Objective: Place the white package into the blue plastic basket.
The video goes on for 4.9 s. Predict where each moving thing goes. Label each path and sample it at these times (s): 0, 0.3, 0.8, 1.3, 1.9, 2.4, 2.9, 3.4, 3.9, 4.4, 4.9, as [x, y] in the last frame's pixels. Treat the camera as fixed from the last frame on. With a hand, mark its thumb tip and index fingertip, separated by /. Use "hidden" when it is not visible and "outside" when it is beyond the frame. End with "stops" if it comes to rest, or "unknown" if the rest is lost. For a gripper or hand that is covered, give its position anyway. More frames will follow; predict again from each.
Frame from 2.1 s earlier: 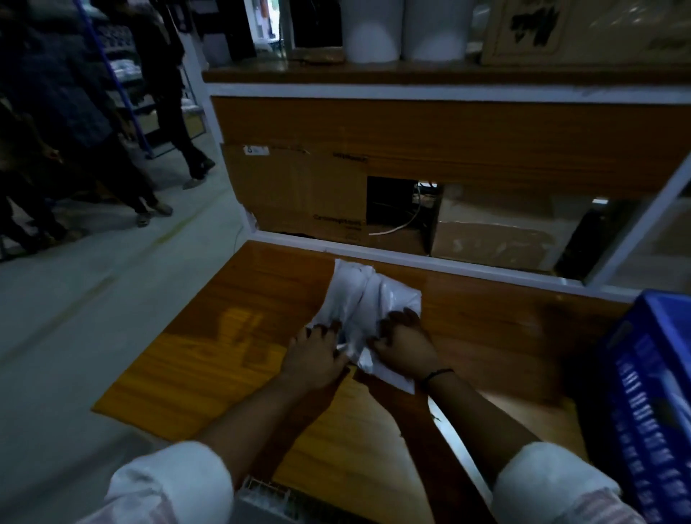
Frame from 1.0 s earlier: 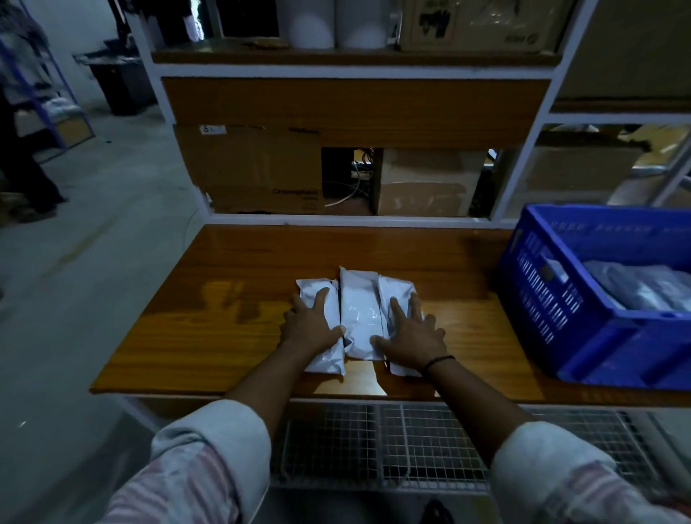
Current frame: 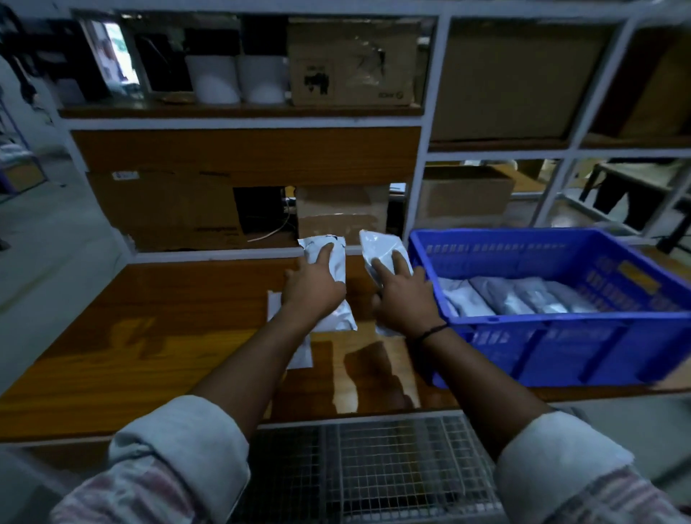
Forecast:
white plastic package: [328, 282] [457, 269] [578, 270] [556, 264] [527, 288] [490, 293] [484, 301] [486, 298] [471, 300] stops
white plastic package: [387, 279] [454, 272] [577, 269] [574, 284] [569, 300] [573, 298] [568, 289] stops
left hand: [338, 283]/[328, 241] [437, 265]/[424, 219] [543, 267]/[527, 228] [543, 268]/[532, 238] [519, 286]/[510, 259] [507, 305]/[481, 269] [491, 335]/[479, 283] [502, 320]/[476, 270] [479, 273]/[452, 240] [314, 312]/[294, 292] [276, 342]/[280, 326]
right hand: [375, 293]/[375, 257] [462, 265]/[464, 234] [597, 268]/[594, 236] [584, 277]/[580, 257] [579, 310]/[580, 303] [539, 294]/[528, 279] [544, 313]/[531, 301] [530, 326]/[500, 302] [504, 273]/[488, 239] [357, 286]/[353, 263] [291, 348]/[283, 324]

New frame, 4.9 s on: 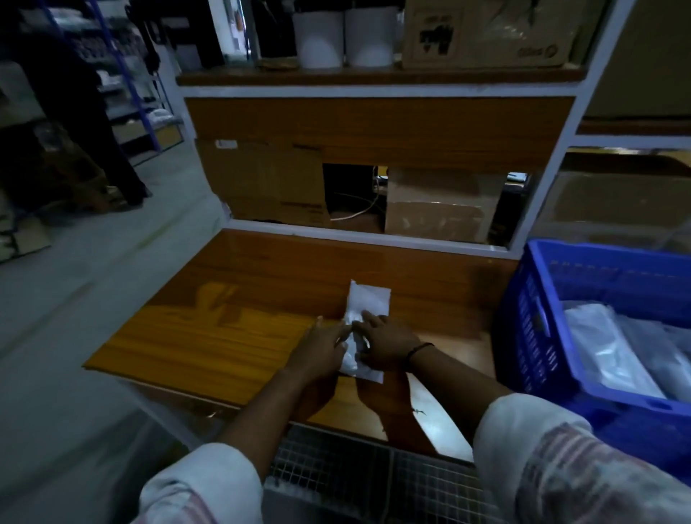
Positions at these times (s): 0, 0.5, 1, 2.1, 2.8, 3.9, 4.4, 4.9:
white plastic package: [365, 330] [381, 342] [421, 308] outside outside outside stops
blue plastic basket: [610, 351] [610, 351] [610, 351] [610, 351] [610, 351] [610, 351] [610, 351] [632, 367]
left hand: [345, 341]/[352, 323] [358, 343]/[359, 327] [390, 315]/[382, 290] [612, 321]/[577, 275] [613, 328]/[583, 278] [611, 324]/[582, 282] [610, 312]/[577, 274] [600, 302]/[569, 278]
right hand: [360, 351]/[356, 322] [357, 349]/[376, 311] [401, 318]/[413, 281] outside outside outside outside outside

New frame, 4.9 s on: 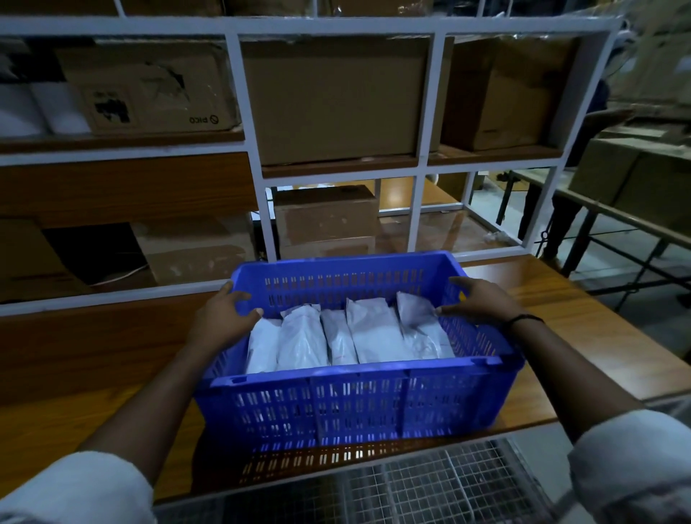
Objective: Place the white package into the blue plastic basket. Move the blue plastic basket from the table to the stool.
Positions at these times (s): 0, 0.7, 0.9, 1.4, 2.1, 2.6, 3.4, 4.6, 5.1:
blue plastic basket: [356, 348] [350, 362] [351, 377] [386, 422] outside outside outside outside outside
left hand: [261, 309]/[247, 295] [254, 323]/[249, 314] [252, 331]/[248, 319] [278, 350]/[276, 334] [464, 387]/[459, 362] outside outside outside outside/[689, 481]
right hand: [435, 313]/[454, 277] [443, 322]/[461, 287] [449, 341]/[473, 301] [507, 425]/[546, 368] outside unknown

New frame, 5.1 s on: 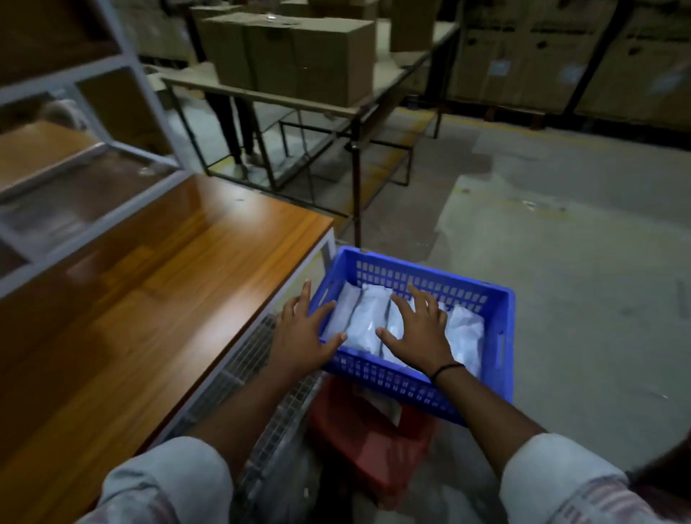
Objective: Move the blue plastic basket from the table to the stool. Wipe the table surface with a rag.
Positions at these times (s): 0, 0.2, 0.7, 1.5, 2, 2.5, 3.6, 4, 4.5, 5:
left hand: [341, 337]/[326, 307] [277, 372]/[257, 338] outside unknown
right hand: [374, 332]/[388, 300] [300, 358]/[310, 321] outside unknown

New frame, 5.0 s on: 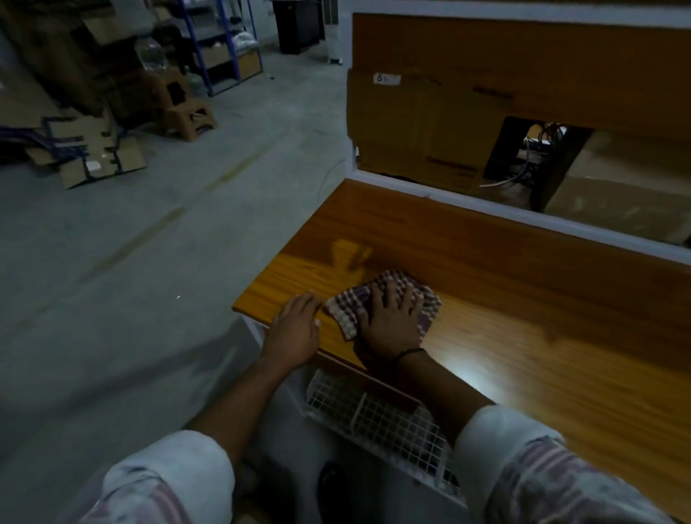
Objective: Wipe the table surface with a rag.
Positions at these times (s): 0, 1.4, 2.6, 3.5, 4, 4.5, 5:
checkered cloth rag: [383, 308] [356, 317] [357, 318] [359, 299] [352, 307] [344, 277] [334, 252]
left hand: [315, 317]/[317, 296] [288, 270]/[294, 262] [286, 274]/[293, 258] stops
right hand: [357, 312]/[369, 287] [309, 303]/[312, 272] [313, 295]/[314, 266] [312, 283]/[318, 255] [310, 291]/[310, 262] [310, 265]/[308, 244] [307, 238]/[300, 220]

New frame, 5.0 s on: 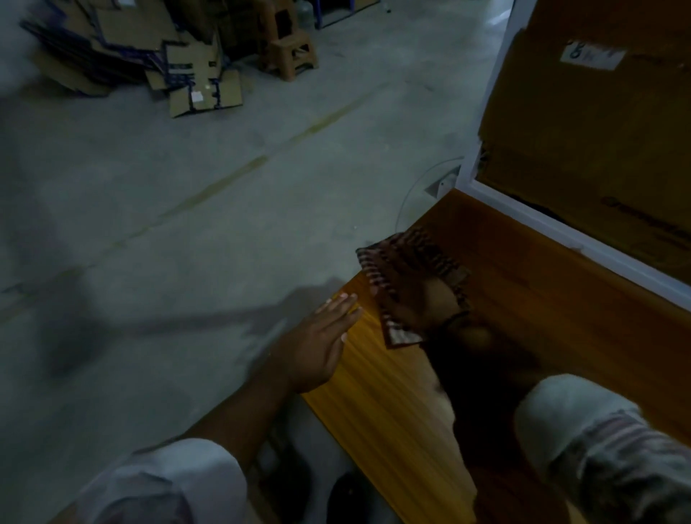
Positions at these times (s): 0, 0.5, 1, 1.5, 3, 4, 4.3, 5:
checkered cloth rag: [412, 285] [425, 251] [447, 299] [448, 457] [596, 328] [572, 479] outside outside
left hand: [343, 333]/[358, 305] [344, 331]/[358, 305] [344, 332]/[360, 306] [342, 338]/[359, 313] [455, 375]/[465, 325] [454, 383]/[459, 334] [453, 385]/[457, 337] [536, 450]/[538, 408]
right hand: [381, 286]/[378, 254] [396, 258]/[392, 225] [419, 298]/[426, 262] [400, 442]/[415, 385] [548, 296]/[577, 271] [501, 443]/[532, 402] outside/[598, 500] outside

